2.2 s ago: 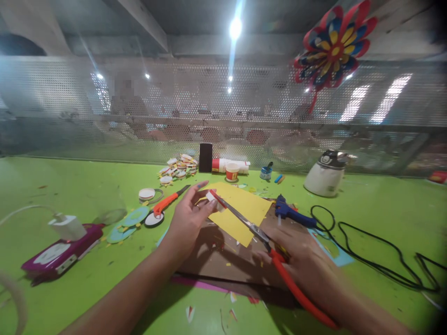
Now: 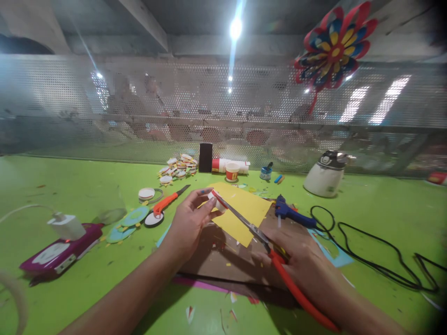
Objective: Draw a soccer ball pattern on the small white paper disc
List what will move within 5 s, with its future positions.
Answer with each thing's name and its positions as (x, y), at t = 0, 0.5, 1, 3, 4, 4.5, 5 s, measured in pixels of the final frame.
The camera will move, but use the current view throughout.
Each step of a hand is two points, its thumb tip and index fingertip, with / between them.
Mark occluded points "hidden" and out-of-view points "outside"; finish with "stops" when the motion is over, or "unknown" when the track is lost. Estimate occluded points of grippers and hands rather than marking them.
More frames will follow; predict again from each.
right hand: (258, 251)/(257, 248) (257, 250)/(257, 251) (258, 250)/(255, 241) (258, 250)/(253, 235) (261, 252)/(262, 251) (263, 254)/(258, 250) (266, 251)/(257, 248)

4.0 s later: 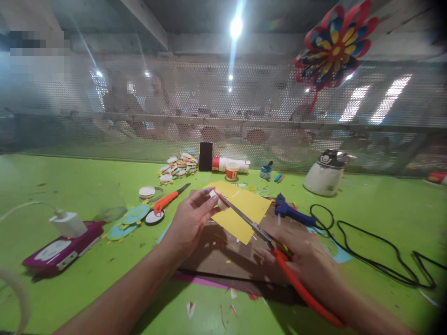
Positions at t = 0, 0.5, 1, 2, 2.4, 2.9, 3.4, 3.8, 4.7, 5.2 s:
right hand: (261, 249)/(262, 248) (263, 251)/(258, 247) (266, 249)/(257, 246) (270, 252)/(261, 250) (270, 251)/(259, 247) (268, 250)/(258, 249) (270, 252)/(258, 251) (271, 250)/(260, 247) stops

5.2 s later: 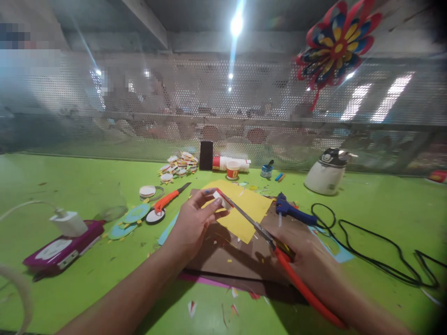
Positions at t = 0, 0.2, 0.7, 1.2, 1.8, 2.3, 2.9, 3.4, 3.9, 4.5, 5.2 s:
right hand: (275, 249)/(259, 244) (276, 252)/(261, 246) (272, 250)/(259, 243) (277, 251)/(259, 242) (275, 249)/(259, 239) (275, 251)/(260, 245) (277, 253)/(266, 251) (276, 250)/(260, 245) (276, 253)/(259, 247) (274, 252)/(259, 243) (277, 253)/(259, 241)

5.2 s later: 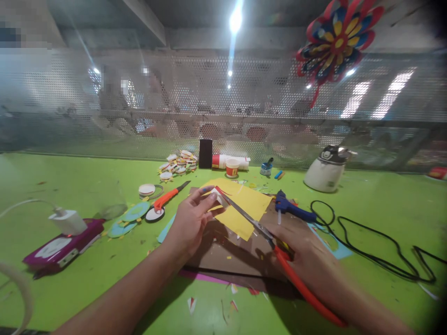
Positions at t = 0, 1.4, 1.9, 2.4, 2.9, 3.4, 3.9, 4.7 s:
right hand: (276, 249)/(258, 238) (276, 249)/(267, 251) (276, 249)/(262, 244) (275, 248)/(263, 247) (276, 251)/(263, 248) (272, 249)/(262, 250) (276, 253)/(264, 255) (280, 251)/(261, 245)

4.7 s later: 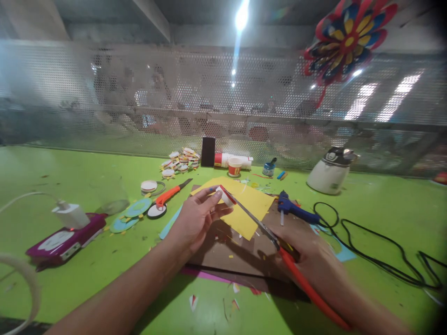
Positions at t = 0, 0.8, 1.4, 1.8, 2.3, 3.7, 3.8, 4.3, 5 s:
right hand: (283, 252)/(264, 245) (280, 251)/(269, 252) (280, 254)/(268, 251) (279, 251)/(265, 244) (283, 251)/(277, 255) (285, 253)/(269, 247) (286, 253)/(269, 246) (286, 251)/(273, 248) (286, 251)/(269, 241)

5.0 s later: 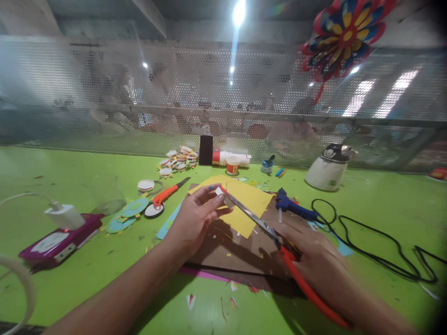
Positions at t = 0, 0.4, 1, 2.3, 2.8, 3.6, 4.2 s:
large red-handled scissors: (279, 240) (279, 241) (280, 241) (280, 239) (280, 238) (274, 226) (273, 224)
small white paper disc with red rim: (223, 195) (224, 195) (225, 195) (226, 195) (223, 195) (219, 189) (212, 189)
left hand: (228, 193)/(225, 187) (227, 193)/(225, 187) (227, 194)/(225, 187) (227, 195)/(225, 187) (227, 196)/(223, 184) (211, 183)/(218, 184) (206, 181)/(218, 181)
right hand: (283, 248)/(267, 239) (283, 246)/(269, 243) (284, 249)/(267, 242) (283, 248)/(268, 237) (287, 249)/(268, 237) (275, 232)/(266, 227) (273, 233)/(269, 224)

